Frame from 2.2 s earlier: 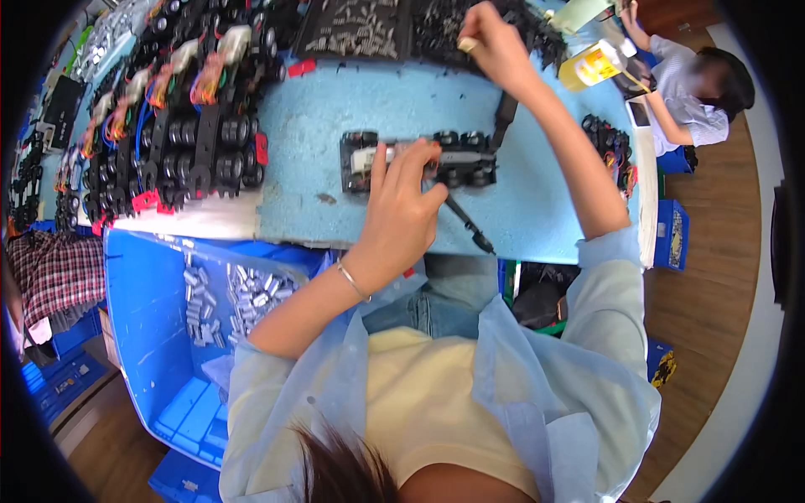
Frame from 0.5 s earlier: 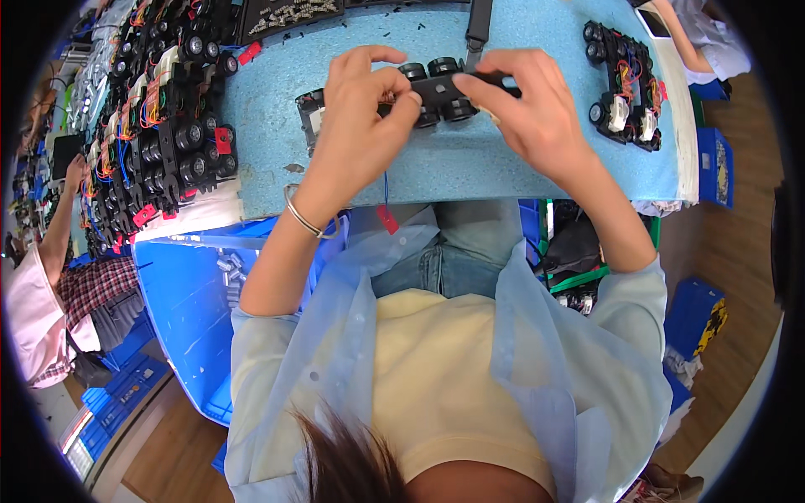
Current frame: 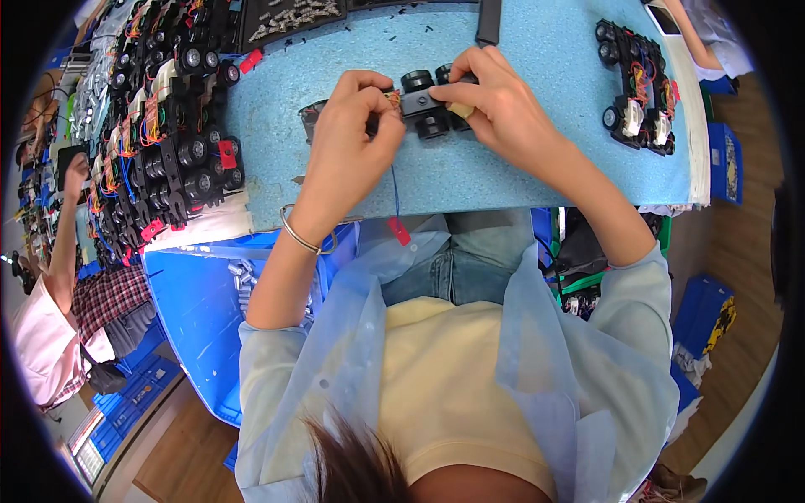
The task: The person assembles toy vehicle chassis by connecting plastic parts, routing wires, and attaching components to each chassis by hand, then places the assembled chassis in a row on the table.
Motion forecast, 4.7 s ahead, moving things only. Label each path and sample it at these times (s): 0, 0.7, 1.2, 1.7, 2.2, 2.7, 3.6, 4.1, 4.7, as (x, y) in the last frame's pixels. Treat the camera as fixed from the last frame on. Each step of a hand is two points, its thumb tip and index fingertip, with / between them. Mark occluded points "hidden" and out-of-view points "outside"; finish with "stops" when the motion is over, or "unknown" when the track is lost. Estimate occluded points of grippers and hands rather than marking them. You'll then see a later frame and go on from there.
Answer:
black toy truck chassis: (395, 111) (402, 171) (403, 172) (406, 168) (407, 169) (406, 168) (407, 166) (408, 189) (616, 362)
black plastic cover plate: (425, 99) (444, 157) (451, 159) (453, 157) (453, 158) (450, 157) (452, 154) hidden hidden
left hand: (392, 115)/(387, 120) (403, 202)/(403, 185) (402, 207)/(416, 171) (401, 204)/(418, 165) (400, 201)/(420, 162) (400, 203)/(418, 164) (401, 197)/(429, 152) (419, 218)/(437, 170) (542, 216)/(600, 223)
right hand: (465, 107)/(436, 90) (485, 140)/(489, 118) (505, 145)/(501, 125) (499, 160)/(490, 133) (493, 152)/(486, 135) (482, 165)/(470, 136) (495, 154)/(474, 132) (462, 223)/(450, 142) (599, 350)/(606, 367)

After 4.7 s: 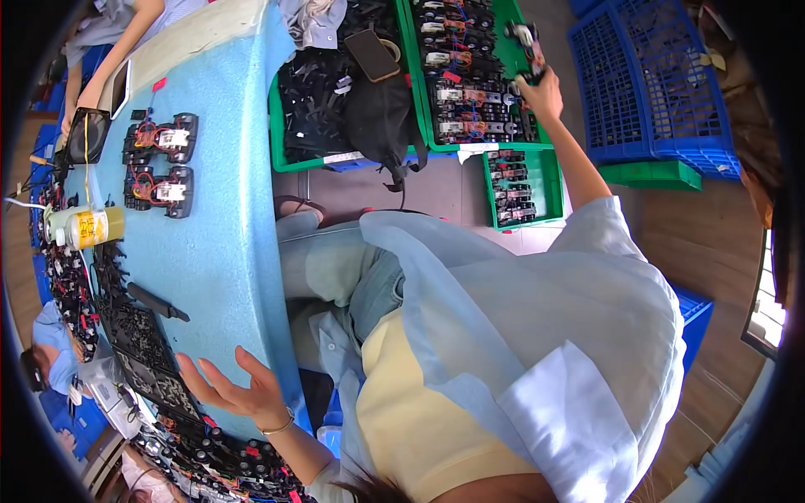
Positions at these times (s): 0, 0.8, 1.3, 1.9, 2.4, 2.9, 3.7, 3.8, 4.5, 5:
stack of toy truck chassis: (256, 479) (256, 479) (256, 479) (279, 480) (289, 494) (282, 496) stops
left hand: (228, 347)/(194, 351) (243, 360)/(210, 353) outside outside/(292, 501) outside (199, 376)/(176, 403) (265, 447)/(239, 470) (264, 450)/(242, 471) (264, 433)/(244, 448) (266, 434)/(248, 450)
right hand: (514, 82)/(542, 67) (358, 11)/outside (239, 439)/(235, 420) (272, 480)/(256, 453) (284, 493)/(262, 463) (168, 429)/(155, 423) (174, 411)/(173, 404) (177, 414)/(174, 407) (180, 426)/(161, 411) (182, 431)/(159, 415)

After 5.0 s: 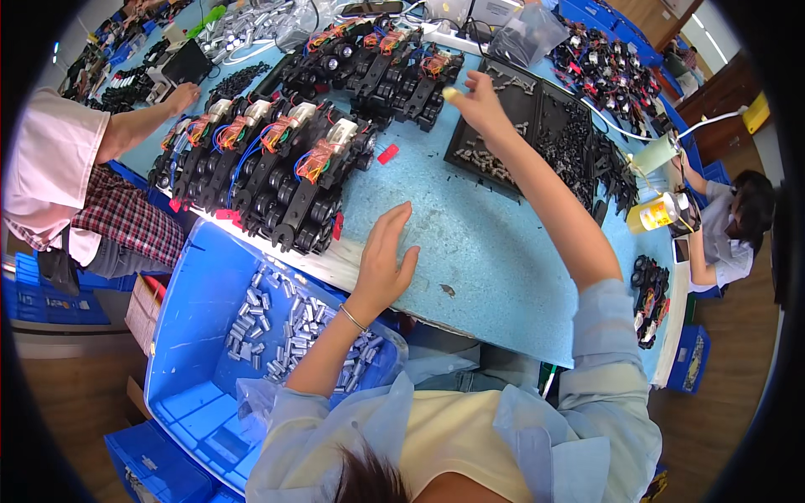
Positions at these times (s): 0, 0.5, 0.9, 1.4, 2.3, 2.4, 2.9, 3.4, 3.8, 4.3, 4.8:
black toy truck chassis with wires: (657, 306) (657, 306) (650, 305) (560, 329) (529, 296) (533, 296) (541, 301) (541, 301) (535, 301) stops
black toy truck chassis with wires: (640, 293) (640, 293) (638, 293) (565, 283) (527, 250) (529, 250) (537, 257) (537, 257) (527, 249) stops
left hand: (411, 248)/(408, 208) (502, 274)/(524, 244) (631, 311)/(628, 289) (537, 332)/(547, 268) (487, 296)/(536, 235) (485, 295)/(539, 233) (592, 227)/(597, 217) (562, 235)/(562, 233) (547, 236)/(547, 233) (546, 240)/(546, 242) (539, 239)/(540, 240)
right hand: (443, 96)/(469, 77) (661, 314)/(683, 304) (638, 317)/(651, 304) (520, 378)/(556, 335) (572, 192)/(569, 181) (575, 190)/(573, 178) (598, 225)/(593, 213) (570, 274)/(570, 257) (549, 285)/(548, 269) (551, 305)/(538, 294) (554, 312)/(544, 300)

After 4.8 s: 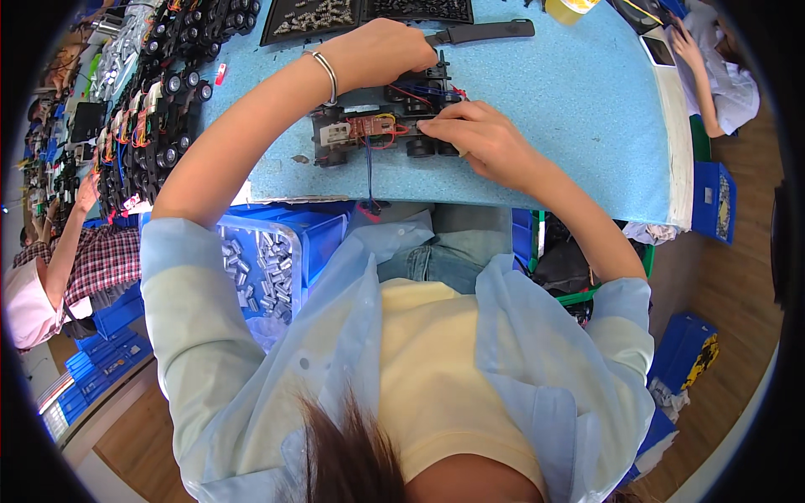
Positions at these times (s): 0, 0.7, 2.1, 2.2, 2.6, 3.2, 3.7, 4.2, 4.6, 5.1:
black toy truck chassis with wires: (392, 132) (395, 128) (379, 142) stops
black toy truck chassis with wires: (396, 79) (362, 75) stops
black plastic cover plate: hidden hidden (416, 170) (448, 153) (417, 58) (373, 56) (413, 68) (416, 66) (415, 69) (421, 71)
left hand: (403, 64)/(405, 64) (363, 148)/(353, 138) (357, 125)/(355, 106) (374, 110)/(375, 95) (349, 60)/(359, 64) (328, 54)/(329, 53) (388, 83)/(384, 87) (413, 79)/(405, 80) (409, 80)/(391, 90) (414, 78)/(398, 85)
right hand: (463, 142)/(424, 128) (454, 156)/(453, 91) (410, 158)/(379, 111) (409, 126)/(378, 80) (393, 36)/(384, 7) (383, 60)/(376, 60) (424, 59)/(404, 26) (438, 70)/(415, 52) (426, 67)/(409, 54) (441, 73)/(423, 51)

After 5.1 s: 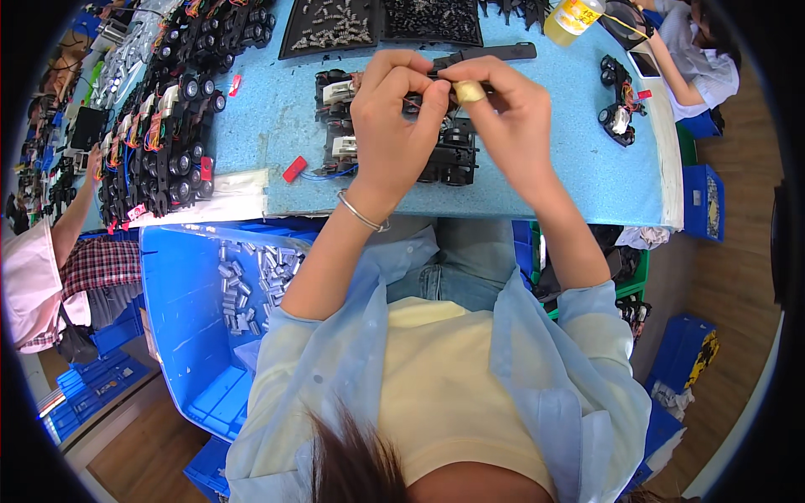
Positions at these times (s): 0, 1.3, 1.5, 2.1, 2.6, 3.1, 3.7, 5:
black plastic cover plate: (447, 88) (437, 116) (422, 117) (430, 112) (445, 130) (438, 222) (446, 209) (447, 212)
left hand: (441, 94)/(427, 100) (397, 119)/(397, 136) (393, 108)/(395, 129) (411, 112)/(412, 125) (415, 135)/(417, 127) (405, 206)/(409, 194) (413, 194)/(415, 188) (408, 199)/(410, 193)
right hand: (463, 90)/(449, 70) (474, 121)/(451, 92) (453, 126)/(433, 90) (453, 124)/(435, 87) (478, 135)/(462, 106) (505, 6)/(515, 5) (505, 1)/(506, 1) (471, 79)/(470, 73)

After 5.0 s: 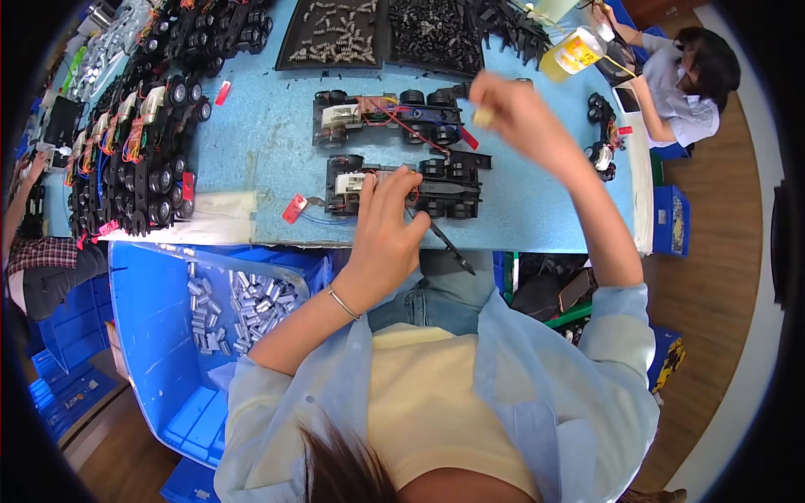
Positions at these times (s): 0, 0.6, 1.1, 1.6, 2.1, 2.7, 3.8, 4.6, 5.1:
black toy truck chassis with wires: (405, 189) (415, 183) (414, 182) (410, 186) (417, 187) (426, 183) (414, 200) (423, 199) (420, 200)
black plastic cover plate: (448, 245) (449, 238) (451, 242) (450, 243) (461, 231) (443, 180) (443, 203) stops
left hand: (408, 229)/(412, 224) (414, 228)/(418, 225) (412, 225)/(419, 219) (414, 230)/(418, 225) (415, 220)/(415, 217) (412, 183)/(405, 184) (402, 231)/(419, 205) (404, 225)/(434, 198) (405, 226)/(430, 200)
right hand: (480, 113)/(481, 107) (441, 44)/(436, 37) (469, 132)/(459, 122) (456, 185)/(446, 175) (480, 201)/(467, 173) (471, 196)/(458, 173) (474, 199)/(475, 187) (465, 210)/(467, 177) (470, 209)/(470, 177)

